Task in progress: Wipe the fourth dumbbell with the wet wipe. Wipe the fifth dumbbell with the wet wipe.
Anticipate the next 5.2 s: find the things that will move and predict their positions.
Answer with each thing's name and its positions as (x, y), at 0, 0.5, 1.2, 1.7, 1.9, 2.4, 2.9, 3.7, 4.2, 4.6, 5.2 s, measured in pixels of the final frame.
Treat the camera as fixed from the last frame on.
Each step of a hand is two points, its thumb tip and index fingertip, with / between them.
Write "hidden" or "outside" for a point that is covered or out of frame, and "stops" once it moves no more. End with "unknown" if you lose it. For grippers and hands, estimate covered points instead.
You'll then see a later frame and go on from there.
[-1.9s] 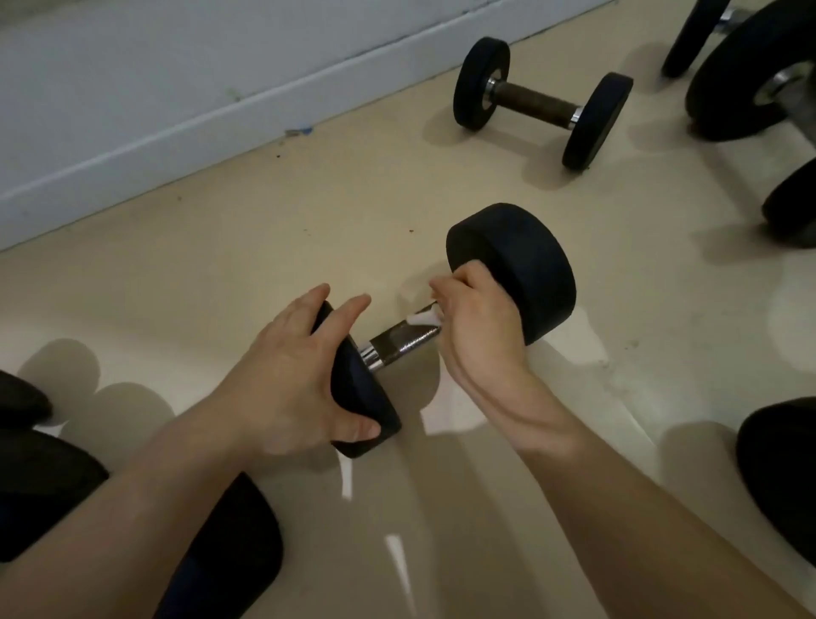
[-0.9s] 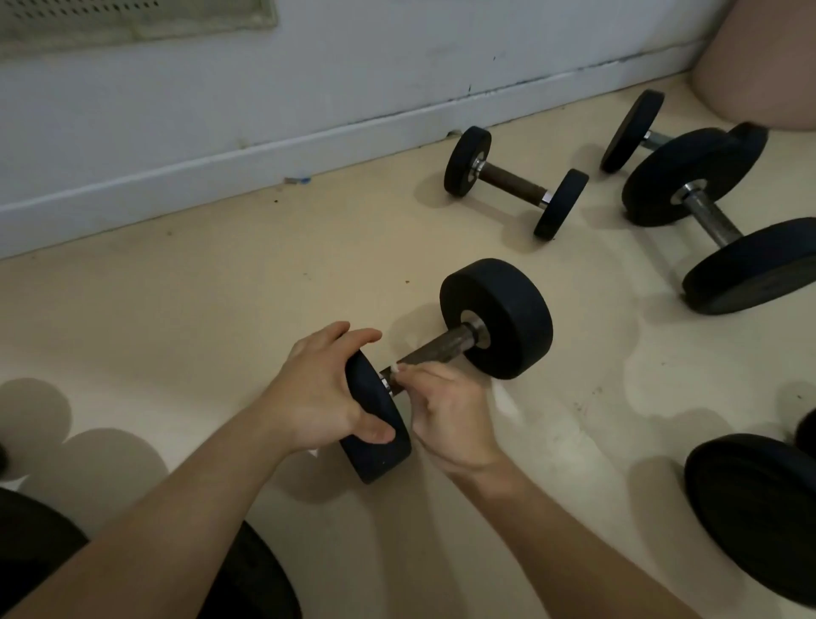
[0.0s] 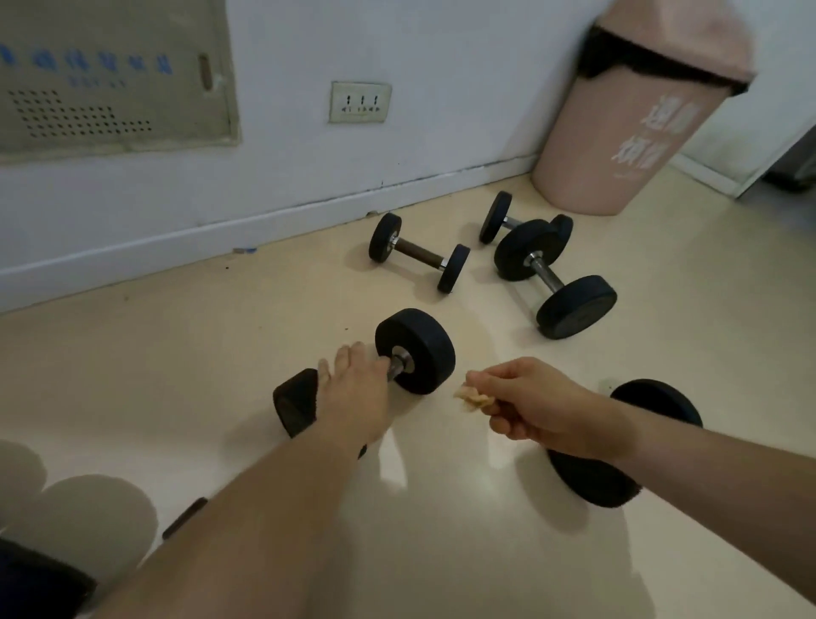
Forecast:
stained wet wipe: (473, 398) (586, 424) (686, 449) (688, 453) (692, 448) (641, 439) (607, 428) (608, 443) (627, 422) (631, 406) (645, 442)
medium thin-headed black dumbbell: (627, 437) (627, 437) (627, 437) (627, 437) (627, 437) (621, 433) (622, 435) (629, 438) (630, 440) (616, 426) (644, 453)
left hand: (383, 404)/(386, 364) (558, 398)/(579, 412) (684, 428)/(663, 444) (672, 442)/(682, 455) (672, 424)/(681, 439) (626, 430)/(625, 441) (653, 470)/(624, 414) (653, 501)/(638, 437) (661, 500)/(639, 429) (641, 430)/(603, 399) (690, 506)/(654, 446)
right hand: (468, 378)/(458, 401) (620, 444)/(593, 430) (686, 455)/(666, 435) (698, 452)/(679, 442) (684, 463)/(679, 442) (662, 442)/(667, 434) (617, 440)/(612, 429) (623, 447)/(608, 442) (640, 442)/(636, 425) (631, 429)/(633, 406) (645, 459)/(645, 440)

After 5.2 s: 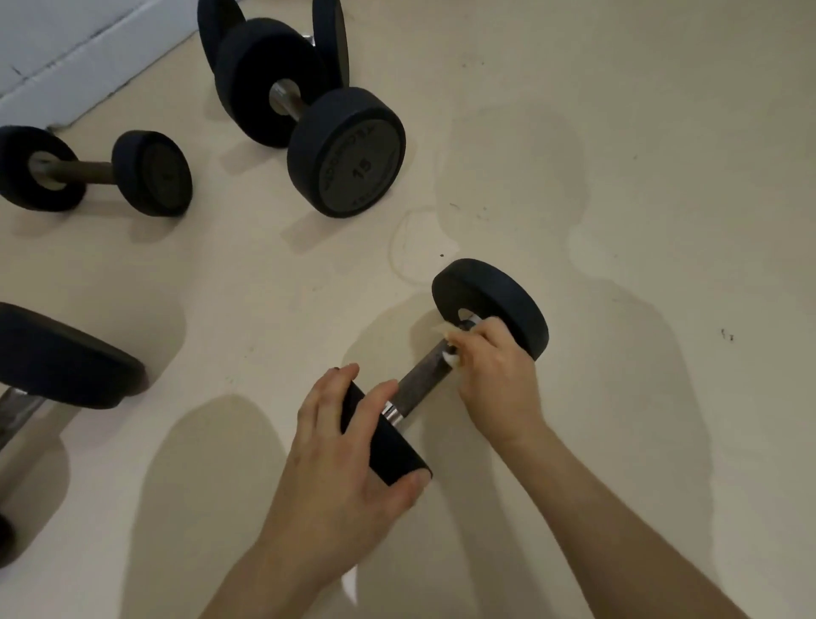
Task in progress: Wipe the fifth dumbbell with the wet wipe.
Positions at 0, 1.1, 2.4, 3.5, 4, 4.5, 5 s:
stained wet wipe: (450, 342) (492, 390) (546, 455) (505, 418) (463, 385) (393, 359) (394, 329)
medium thin-headed black dumbbell: (427, 373) (480, 427) (558, 507) (504, 449) (458, 403) (413, 356) (399, 374)
left hand: (430, 482)/(400, 380) (477, 551)/(396, 444) outside/(539, 582) (485, 563)/(477, 490) (456, 502)/(426, 425) (336, 483)/(361, 408) (375, 465)/(394, 444)
right hand: (453, 367)/(448, 341) (504, 401)/(487, 397) (593, 481)/(563, 448) (512, 423)/(503, 404) (473, 388)/(467, 373) (409, 356)/(399, 350) (406, 324)/(394, 321)

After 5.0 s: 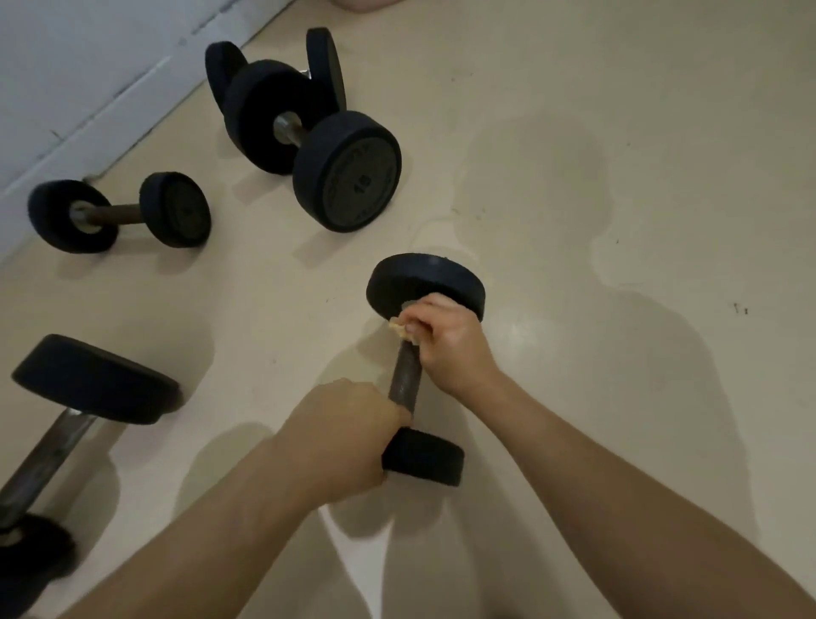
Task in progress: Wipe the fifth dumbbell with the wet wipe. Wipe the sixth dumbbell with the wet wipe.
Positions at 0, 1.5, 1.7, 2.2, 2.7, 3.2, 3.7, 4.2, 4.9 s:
stained wet wipe: (402, 328) (196, 413) (181, 414) (175, 455) (139, 412) (78, 491) (7, 483) outside (273, 63)
medium thin-headed black dumbbell: (408, 368) (215, 444) (212, 450) (200, 443) (168, 444) (105, 445) (71, 455) (99, 368) (99, 368)
left hand: (392, 454)/(409, 434) (170, 579)/(171, 498) (155, 608)/(175, 519) (141, 585)/(144, 519) (72, 573)/(59, 519) (35, 539)/(35, 479) outside outside (242, 44)/(249, 46)
right hand: (413, 322)/(401, 320) (203, 413)/(194, 415) (175, 420)/(182, 407) (186, 458)/(171, 457) (142, 416)/(140, 418) (101, 486)/(90, 494) (7, 473)/(2, 477) outside (264, 51)/(265, 71)

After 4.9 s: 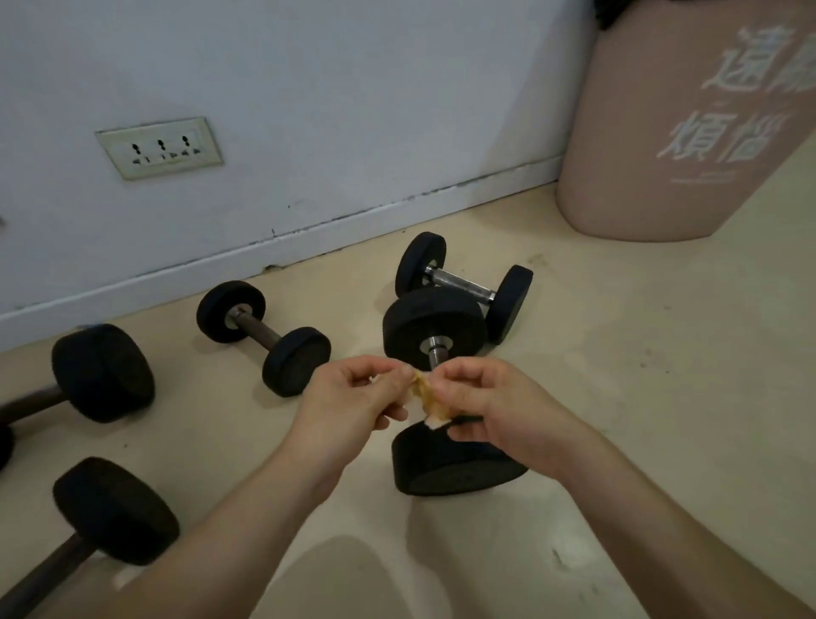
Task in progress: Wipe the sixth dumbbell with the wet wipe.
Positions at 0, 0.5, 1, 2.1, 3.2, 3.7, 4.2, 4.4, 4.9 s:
stained wet wipe: (430, 397) (470, 360) (440, 385) (390, 412) (374, 366) (381, 376) (386, 413) (395, 366) (435, 383)
black dumbbell marked 15: (442, 379) (445, 382) (444, 388) (385, 395) stops
left hand: (411, 369)/(417, 370) (480, 470)/(477, 402) (463, 456)/(468, 405) (351, 411)/(366, 393) (373, 395)/(373, 379) (381, 377)/(375, 372) (385, 426)/(383, 416) (388, 374)/(395, 360) (429, 388)/(436, 378)
right hand: (427, 385)/(421, 389) (471, 352)/(464, 347) (443, 382)/(438, 378) (392, 403)/(381, 404) (379, 370)/(373, 367) (377, 375)/(373, 367) (382, 414)/(381, 408) (377, 379)/(396, 364) (430, 384)/(435, 363)

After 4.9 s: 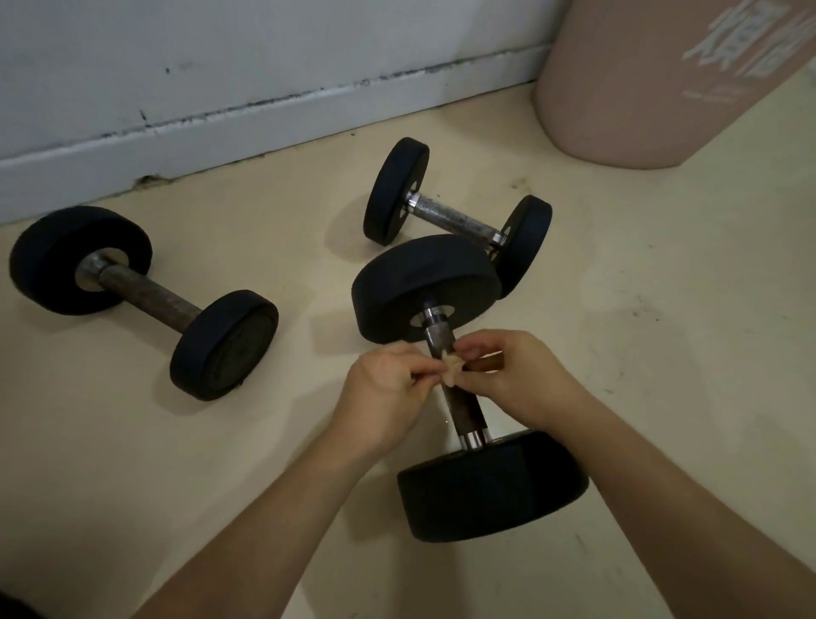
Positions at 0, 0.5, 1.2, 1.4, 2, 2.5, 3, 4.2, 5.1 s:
stained wet wipe: (451, 370) (496, 393) (469, 380) (437, 350) (394, 373) (399, 403) (398, 453) (318, 503) (244, 440)
black dumbbell marked 15: (455, 378) (455, 378) (455, 378) (463, 378) (401, 394) (376, 399) (375, 398) (338, 430) (342, 431)
left hand: (443, 377)/(452, 362) (484, 393)/(492, 386) (485, 405)/(482, 388) (538, 537)/(506, 434) (386, 578)/(383, 479) (424, 589)/(419, 473) (416, 585)/(418, 481) outside/(332, 527) (141, 427)/(180, 423)
right hand: (448, 375)/(447, 340) (492, 362)/(481, 345) (452, 380)/(461, 377) (444, 348)/(433, 349) (408, 367)/(398, 364) (394, 398)/(385, 397) (409, 448)/(404, 447) (319, 507)/(311, 504) (354, 449)/(325, 444)

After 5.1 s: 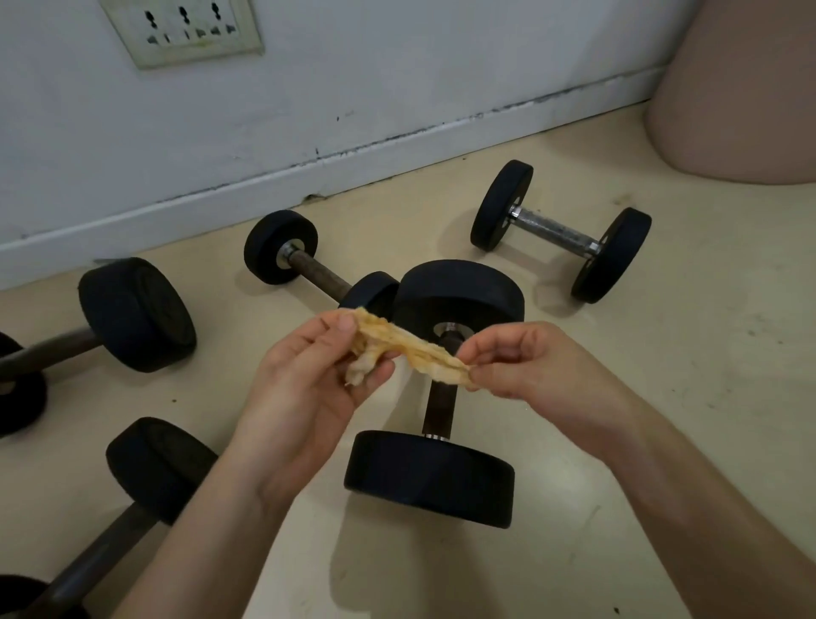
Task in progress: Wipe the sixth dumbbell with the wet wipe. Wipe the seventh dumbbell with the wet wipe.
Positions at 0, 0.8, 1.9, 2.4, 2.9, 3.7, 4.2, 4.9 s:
stained wet wipe: (402, 347) (347, 246) (378, 228) (293, 273) (280, 276) (248, 288) (271, 315) (314, 280)
small black dumbbell with rusty handle: (321, 277) (321, 277) (319, 280) (306, 308) (293, 313) (252, 317) (285, 310) (325, 300)
left hand: (356, 323)/(373, 325) (324, 248)/(327, 235) (362, 331)/(346, 308) (284, 365)/(297, 336) (269, 370)/(278, 340) (261, 342)/(223, 323) (294, 370)/(293, 372) (337, 376)/(368, 362)
right hand: (465, 373)/(448, 364) (367, 201)/(362, 208) (383, 224)/(373, 205) (295, 266)/(289, 260) (286, 275)/(280, 272) (257, 293)/(249, 288) (280, 312)/(271, 310) (314, 281)/(312, 280)

